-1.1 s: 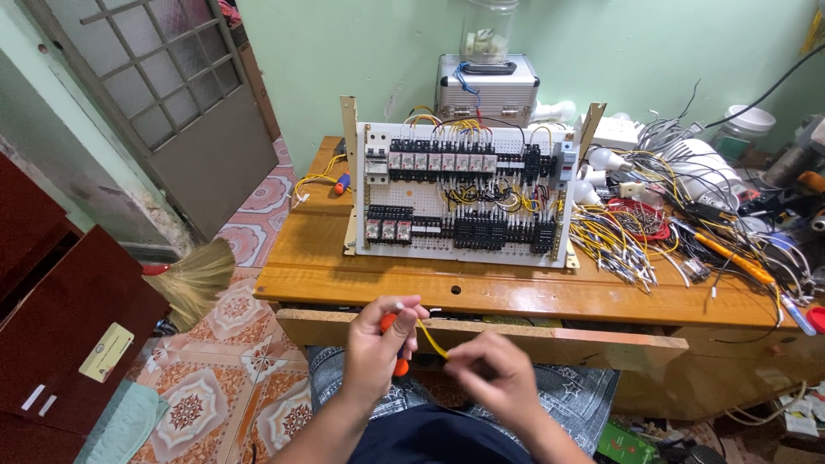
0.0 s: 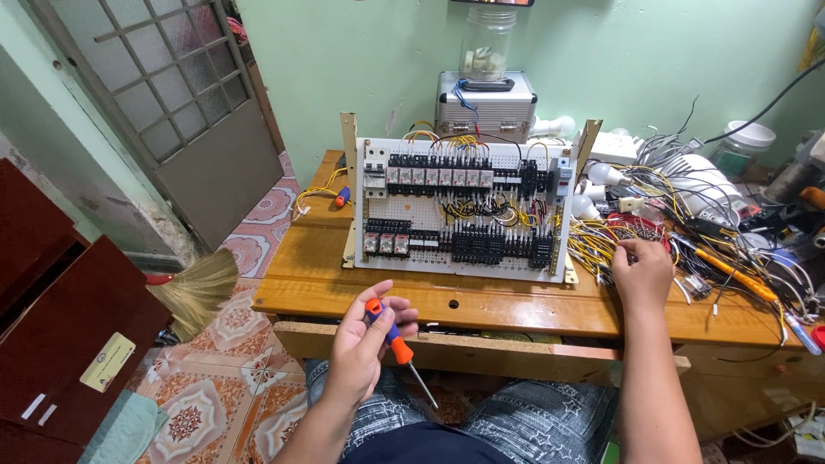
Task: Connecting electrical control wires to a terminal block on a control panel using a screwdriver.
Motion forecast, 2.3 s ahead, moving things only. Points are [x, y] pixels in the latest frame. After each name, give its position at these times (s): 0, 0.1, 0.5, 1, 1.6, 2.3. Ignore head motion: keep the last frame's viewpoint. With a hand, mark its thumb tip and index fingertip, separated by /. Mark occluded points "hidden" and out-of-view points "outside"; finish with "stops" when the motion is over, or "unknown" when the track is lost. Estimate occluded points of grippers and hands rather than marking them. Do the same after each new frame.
orange and blue screwdriver: [401, 351] [395, 351] [343, 298] [348, 301] [339, 294] [394, 216]
left hand: [389, 311]/[391, 286] [385, 306]/[388, 282] [352, 268]/[321, 233] [360, 275]/[349, 241] [347, 261]/[347, 244] [390, 223]/[385, 200]
right hand: [623, 249]/[618, 246] [622, 249]/[618, 247] [566, 238]/[578, 217] [555, 244]/[568, 219] [469, 245]/[469, 241] [419, 221]/[431, 230]

